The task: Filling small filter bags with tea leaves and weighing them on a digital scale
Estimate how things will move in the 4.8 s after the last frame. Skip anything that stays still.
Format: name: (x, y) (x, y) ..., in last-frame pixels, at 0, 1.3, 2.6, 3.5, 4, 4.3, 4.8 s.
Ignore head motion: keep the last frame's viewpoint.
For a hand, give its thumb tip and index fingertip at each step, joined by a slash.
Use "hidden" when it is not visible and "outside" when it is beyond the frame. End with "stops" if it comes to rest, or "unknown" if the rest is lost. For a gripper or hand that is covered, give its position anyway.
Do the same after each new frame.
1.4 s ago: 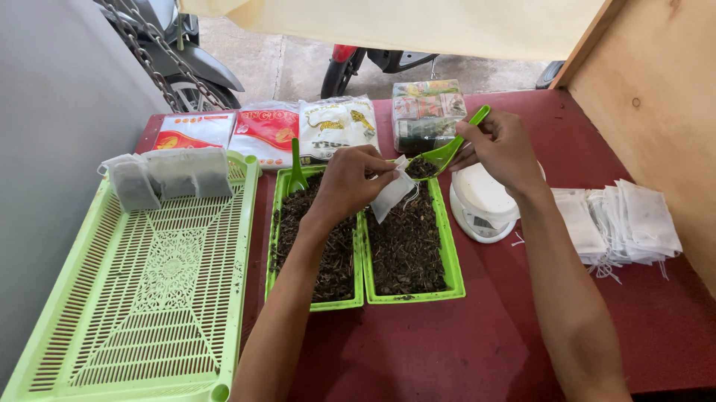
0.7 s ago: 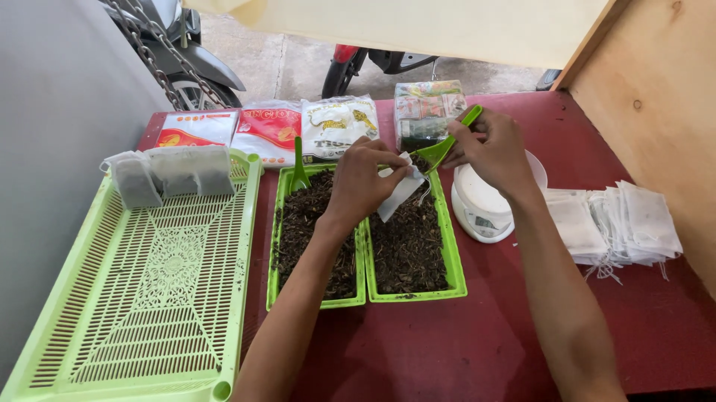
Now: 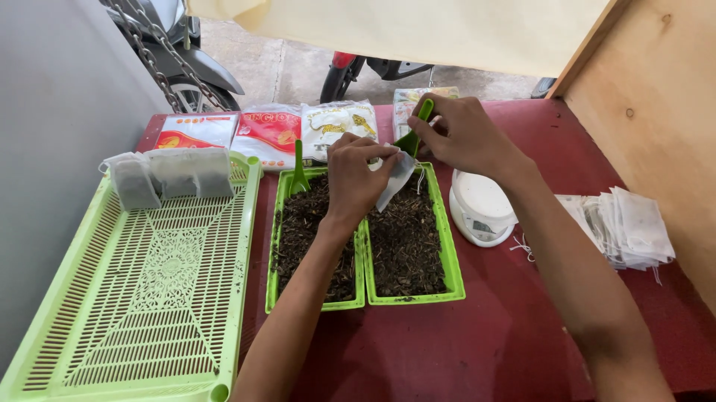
green plastic spoon: (414, 134) (441, 102) (409, 191) stops
white drawstring filter bag: (396, 179) (387, 165) (395, 144) (405, 138) (402, 141) (405, 145) (404, 150)
left hand: (398, 156)/(398, 150) (387, 148)/(381, 148) (361, 118)/(374, 116) (403, 164)/(396, 147) (400, 175)/(393, 162) (402, 163)/(395, 146) (393, 156)/(383, 145)
right hand: (413, 122)/(417, 130) (453, 79)/(457, 84) (414, 155)/(414, 146) (403, 175)/(407, 150) (407, 179)/(405, 160) (406, 182)/(403, 165) (409, 160)/(411, 149)

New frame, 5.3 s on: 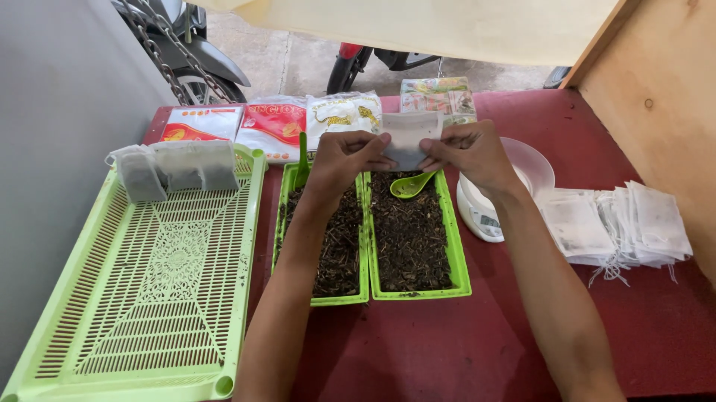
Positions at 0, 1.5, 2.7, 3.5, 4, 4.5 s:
left hand: (393, 135)/(395, 140) (392, 146)/(387, 145) (393, 140)/(389, 142) (387, 135)/(385, 134) (389, 133)/(389, 135) (376, 126)/(378, 131)
right hand: (422, 145)/(427, 149) (429, 130)/(428, 134) (410, 150)/(415, 140) (406, 149)/(404, 141) (421, 141)/(421, 137) (417, 146)/(417, 149)

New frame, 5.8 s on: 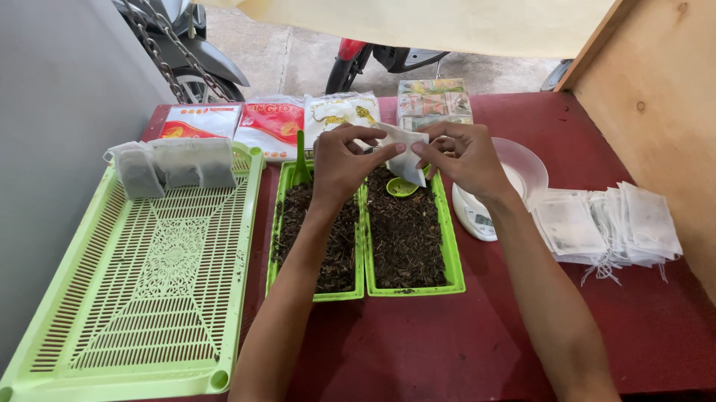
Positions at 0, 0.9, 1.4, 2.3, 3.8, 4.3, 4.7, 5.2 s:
white drawstring filter bag: (404, 153) (501, 143) (518, 157) (510, 149) (510, 149) (499, 114) (493, 116) (498, 128)
clear plastic bowl: (505, 176) (505, 176) (505, 176) (505, 176) (502, 168) (499, 135) (495, 136) (500, 150)
left hand: (403, 146)/(385, 132) (472, 141)/(467, 140) (489, 152)/(485, 147) (482, 148)/(482, 143) (458, 149)/(461, 151) (455, 123)/(458, 117) (448, 124)/(451, 117) (455, 136)/(459, 128)
right hand: (417, 147)/(418, 142) (507, 145)/(507, 149) (528, 155)/(534, 158) (531, 157)/(536, 146) (556, 144)/(544, 140) (473, 196)/(452, 180) (479, 194)/(474, 208) (552, 195)/(543, 189)

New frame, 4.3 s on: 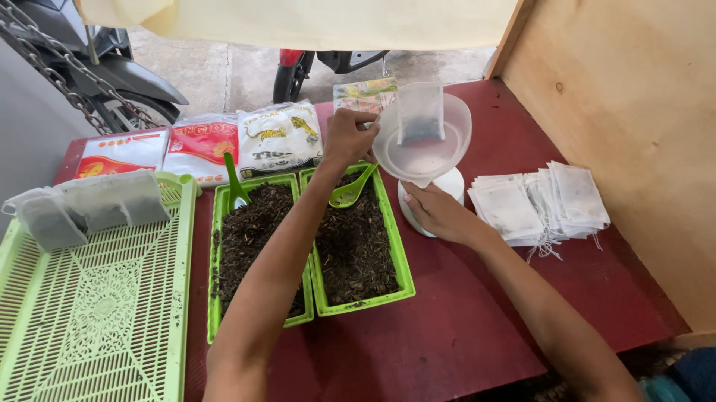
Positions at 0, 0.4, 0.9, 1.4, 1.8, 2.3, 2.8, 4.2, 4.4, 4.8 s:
white drawstring filter bag: (421, 114) (416, 116) (426, 126) (433, 140) (434, 150) stops
clear plastic bowl: (422, 135) (420, 136) (429, 148) (437, 165) (437, 171) stops
left hand: (384, 126)/(386, 120) (377, 128)/(380, 120) (386, 138)/(391, 130) (399, 151)/(400, 156) (404, 155)/(403, 151) (404, 161)/(401, 156) (407, 157)/(404, 154) (406, 153)/(409, 143) (406, 153)/(411, 143) (403, 152)/(402, 135)
right hand: (413, 197)/(391, 183) (417, 194)/(416, 207) (483, 187)/(476, 181) (471, 149)/(472, 139) (473, 159)/(471, 146) (473, 157)/(470, 146) (471, 162)/(471, 149) (476, 164)/(470, 148) (471, 174)/(465, 152) (475, 170)/(473, 151)

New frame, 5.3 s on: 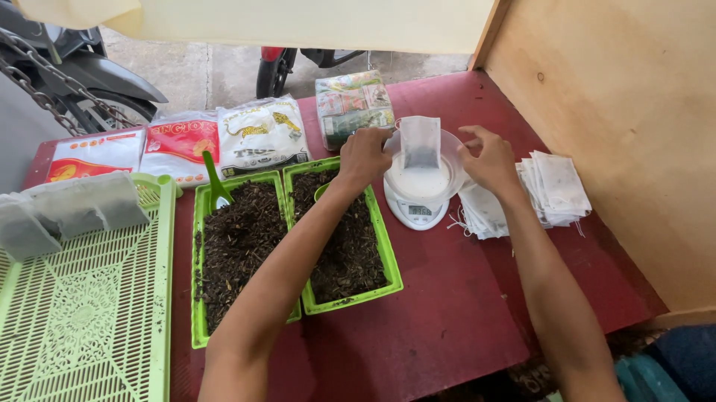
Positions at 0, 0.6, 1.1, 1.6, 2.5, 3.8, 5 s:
left hand: (388, 149)/(392, 136) (388, 156)/(392, 140) (388, 156)/(394, 160) (387, 147)/(394, 137) (384, 156)/(383, 160) (388, 154)/(389, 144) (385, 156)/(388, 148)
right hand: (459, 148)/(457, 131) (448, 136)/(442, 126) (447, 140)/(439, 130) (448, 153)/(448, 143) (454, 155)/(456, 135) (453, 151)/(453, 146) (465, 151)/(458, 137)

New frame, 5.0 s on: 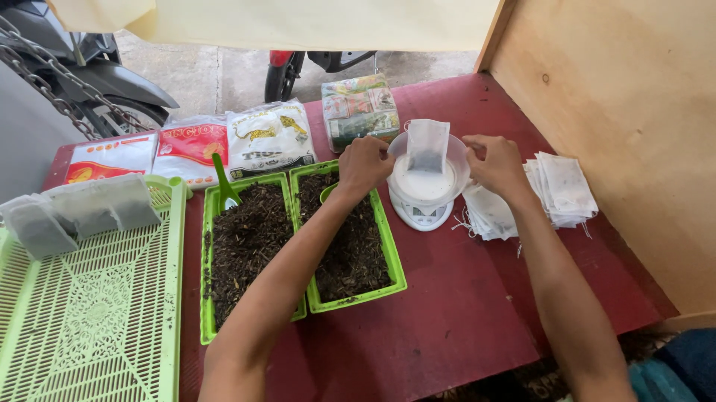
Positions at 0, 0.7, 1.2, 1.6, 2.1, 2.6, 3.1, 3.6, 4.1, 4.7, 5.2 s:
green plastic spoon: (327, 193) (327, 193) (327, 193) (339, 183) (349, 157) stops
white drawstring filter bag: (427, 146) (426, 145) (427, 145) (426, 145) (428, 143) (430, 139) (439, 147) (435, 144) (438, 127) (433, 134) (430, 129)
left hand: (389, 158)/(391, 151) (390, 158)/(392, 155) (390, 158)/(394, 155) (401, 151)/(397, 150) (414, 153)/(407, 140) (418, 142)/(414, 136) (403, 125)/(398, 120) (424, 157)/(415, 128) (424, 141)/(419, 132) (430, 140)/(427, 135) (421, 129)/(421, 136)
right hand: (468, 152)/(462, 139) (467, 150)/(460, 143) (466, 152)/(460, 145) (452, 145)/(456, 145) (443, 153)/(443, 143) (445, 146)/(445, 141) (453, 148)/(456, 145) (442, 148)/(444, 142) (431, 153)/(433, 135) (429, 141)/(431, 132) (444, 132)/(442, 143)

